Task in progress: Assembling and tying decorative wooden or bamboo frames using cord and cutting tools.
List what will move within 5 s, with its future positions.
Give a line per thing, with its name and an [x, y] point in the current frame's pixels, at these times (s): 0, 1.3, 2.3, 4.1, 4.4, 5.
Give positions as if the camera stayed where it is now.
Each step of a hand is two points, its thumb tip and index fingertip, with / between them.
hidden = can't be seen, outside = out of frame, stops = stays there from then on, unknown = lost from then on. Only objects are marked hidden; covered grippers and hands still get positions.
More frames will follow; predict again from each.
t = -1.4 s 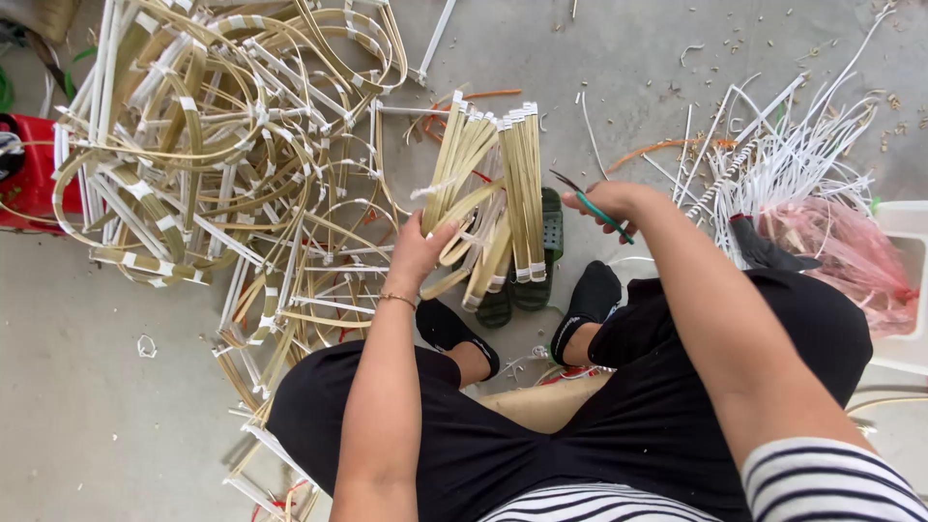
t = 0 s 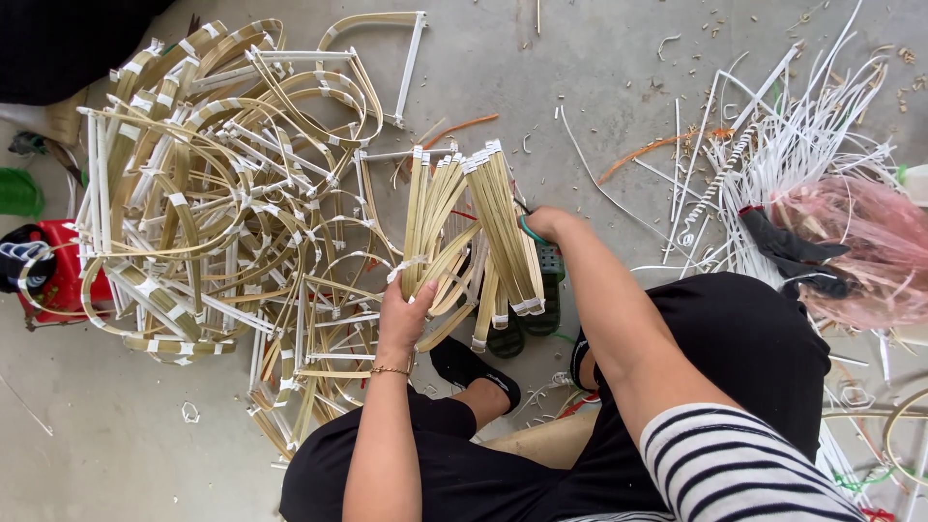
bundle of bamboo frames: [471, 239] [492, 226] [720, 153] [777, 111] stops
green-handled scissors: [529, 225] [563, 209] [674, 148] hidden [779, 358] [825, 379]
left hand: [434, 282]/[422, 268] [466, 256]/[456, 248] [514, 295]/[490, 254] [319, 302]/[319, 303] [332, 320]/[328, 317] [546, 253]/[517, 265]
right hand: [513, 220]/[533, 230] [546, 175]/[528, 201] [654, 122]/[697, 90] unknown

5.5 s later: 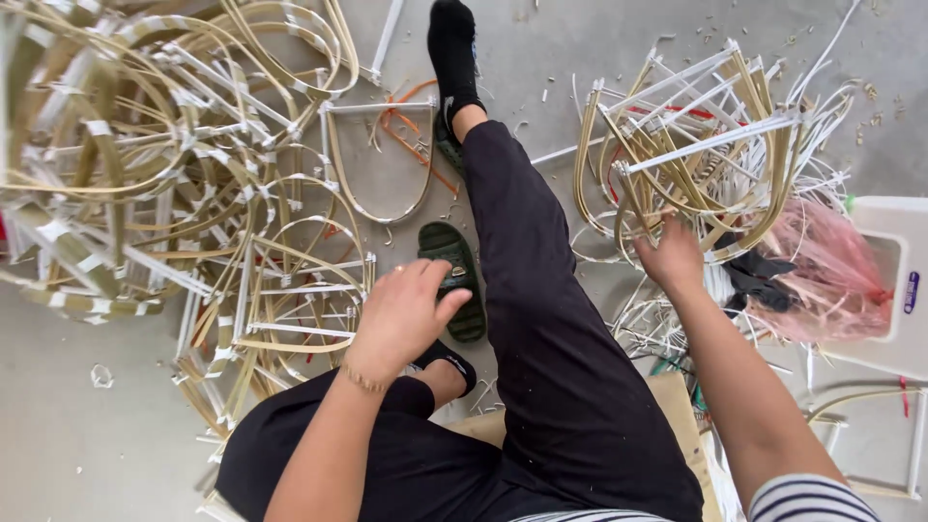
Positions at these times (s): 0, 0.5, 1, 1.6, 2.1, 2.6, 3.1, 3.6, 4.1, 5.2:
red-handled pruning shears: hidden hidden hidden hidden hidden hidden hidden hidden [683, 424] [749, 436]
D-shaped bamboo frame with white crossbar: [710, 196] [766, 205] [796, 197] [530, 349] [510, 306] [497, 396] [504, 424] [355, 479] [415, 439] [450, 481]
left hand: [467, 296]/[446, 271] outside/[365, 469] [432, 493]/[427, 433] [461, 353]/[478, 319] [439, 353]/[435, 314] [401, 339]/[388, 305] [389, 342]/[396, 323] [348, 310]/[357, 303] [417, 333]/[431, 349] [483, 375]/[492, 372]
right hand: [637, 240]/[660, 223] [683, 250]/[696, 250] [745, 266]/[714, 276] [673, 489]/[631, 507] [631, 307]/[595, 288] [632, 334]/[586, 310] [639, 407]/[602, 383] [643, 394]/[629, 360] [697, 400]/[709, 398] [739, 460]/[770, 441]

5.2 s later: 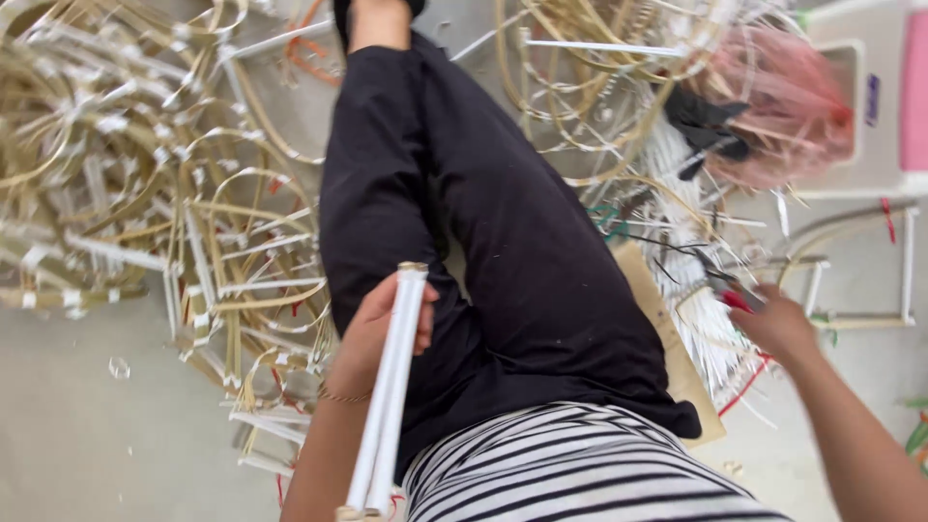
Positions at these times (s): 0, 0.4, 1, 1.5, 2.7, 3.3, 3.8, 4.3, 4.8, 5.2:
red-handled pruning shears: [729, 287] [598, 298] [530, 330] [510, 333] [518, 300] [497, 244] [543, 231] [536, 303] [534, 340] [532, 375]
D-shaped bamboo frame with white crossbar: [384, 399] [429, 444] [430, 453] [432, 455] [444, 446] [413, 420] [383, 421] [404, 380] [379, 233] [413, 321]
left hand: [417, 299]/[428, 294] [430, 313]/[451, 321] [428, 337]/[447, 338] [433, 344]/[454, 351] [429, 313]/[447, 304] [289, 398]/[291, 326] [416, 314]/[440, 309] [347, 268]/[377, 256] [370, 220]/[384, 225] [338, 228]/[357, 245]
right hand: [724, 313]/[754, 286] [614, 349]/[606, 322] [548, 373]/[549, 355] [551, 353]/[522, 318] [541, 342]/[522, 310] [485, 323]/[470, 277] [543, 275]/[539, 212] [585, 313]/[537, 275] [418, 497]/outside [436, 389]/[427, 348]

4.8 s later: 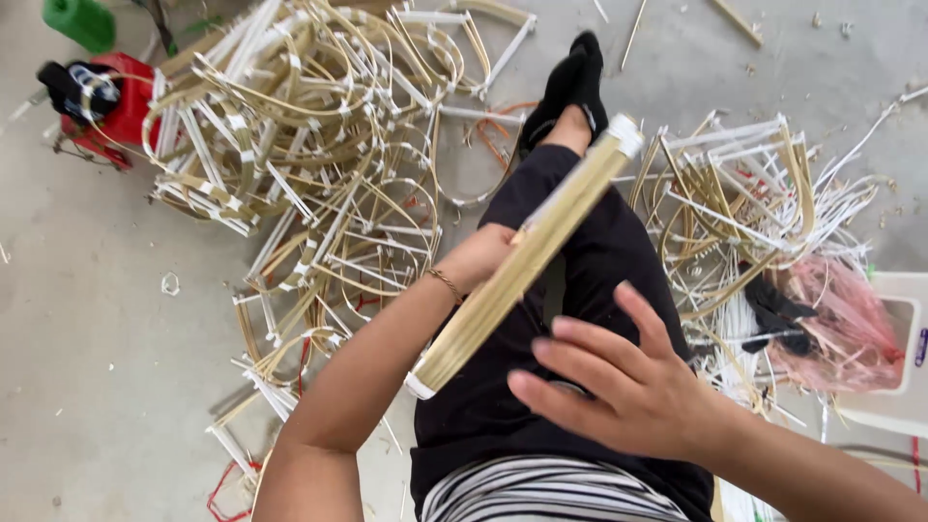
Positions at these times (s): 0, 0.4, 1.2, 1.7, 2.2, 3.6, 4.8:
red-handled pruning shears: [606, 404] [604, 425] stops
D-shaped bamboo frame with white crossbar: [525, 258] [587, 295] [621, 261] [619, 250] [616, 248] [605, 235] hidden
left hand: [529, 244]/[528, 257] [517, 233]/[506, 257] [612, 246]/[616, 218] [608, 234]/[604, 212] [588, 221]/[583, 202] [520, 224]/[524, 212] [526, 263]/[509, 228]
right hand: [552, 416]/[521, 394] [579, 354]/[578, 326] [658, 252]/[647, 230] [648, 242]/[644, 219] [661, 239]/[658, 213] [687, 259]/[691, 232] [731, 277]/[757, 268]

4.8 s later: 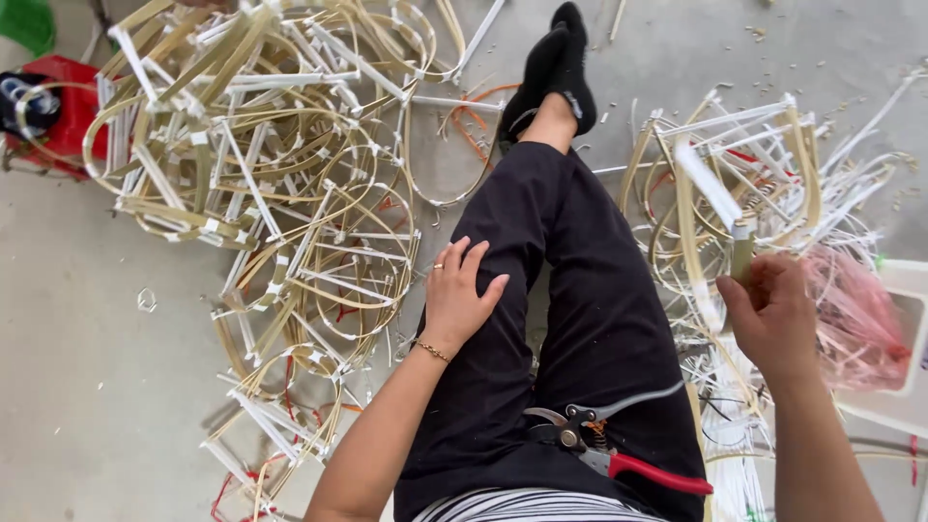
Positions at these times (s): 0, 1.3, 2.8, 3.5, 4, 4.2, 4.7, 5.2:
red-handled pruning shears: [594, 442] [594, 442] [611, 468] [697, 397] [634, 415] [637, 382] [620, 397] [619, 395]
D-shaped bamboo frame with white crossbar: [718, 239] [601, 353] [549, 468] [502, 473] [512, 480] [534, 485] stops
left hand: [507, 276]/[486, 239] [491, 258]/[494, 223] [556, 355]/[554, 371] [547, 371]/[563, 392] [552, 377]/[556, 394] [554, 373]/[552, 383] [551, 364]/[553, 367] [551, 369]/[549, 373]
right hand: [727, 282]/[755, 271] [701, 442]/[698, 404] [622, 494]/[614, 419] [674, 435]/[672, 401] [664, 429]/[648, 387] [649, 425]/[648, 388] [632, 455]/[626, 422] [635, 429]/[634, 397]

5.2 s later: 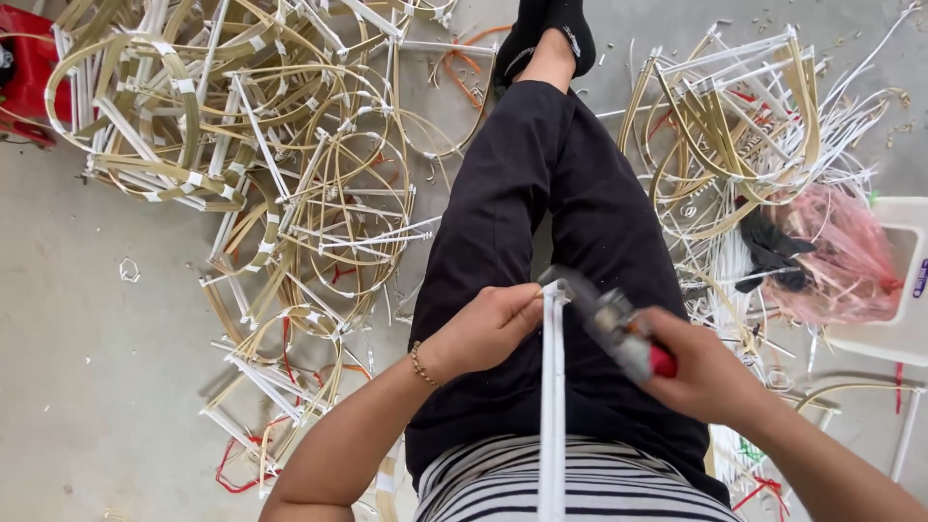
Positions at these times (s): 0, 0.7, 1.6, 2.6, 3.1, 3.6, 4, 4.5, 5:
red-handled pruning shears: [616, 331] [559, 363] stops
D-shaped bamboo frame with white crossbar: [536, 413] [531, 207] [570, 235] [605, 199] [602, 199] [598, 192] [645, 174] [652, 219] [639, 188]
left hand: [549, 303]/[546, 310] [412, 195]/[399, 161] [508, 346]/[462, 285] [586, 187]/[583, 161] [585, 179]/[579, 154] [578, 165]/[572, 147] [604, 212]/[598, 154] [635, 203]/[644, 169] [573, 201]/[570, 160]
right hand: [632, 363]/[631, 332] [602, 360]/[594, 297] [631, 334]/[622, 314] [646, 190]/[648, 151] [642, 179]/[634, 144] [650, 167]/[646, 136] [655, 230]/[674, 162] [676, 228]/[696, 194] [770, 203]/[758, 179]

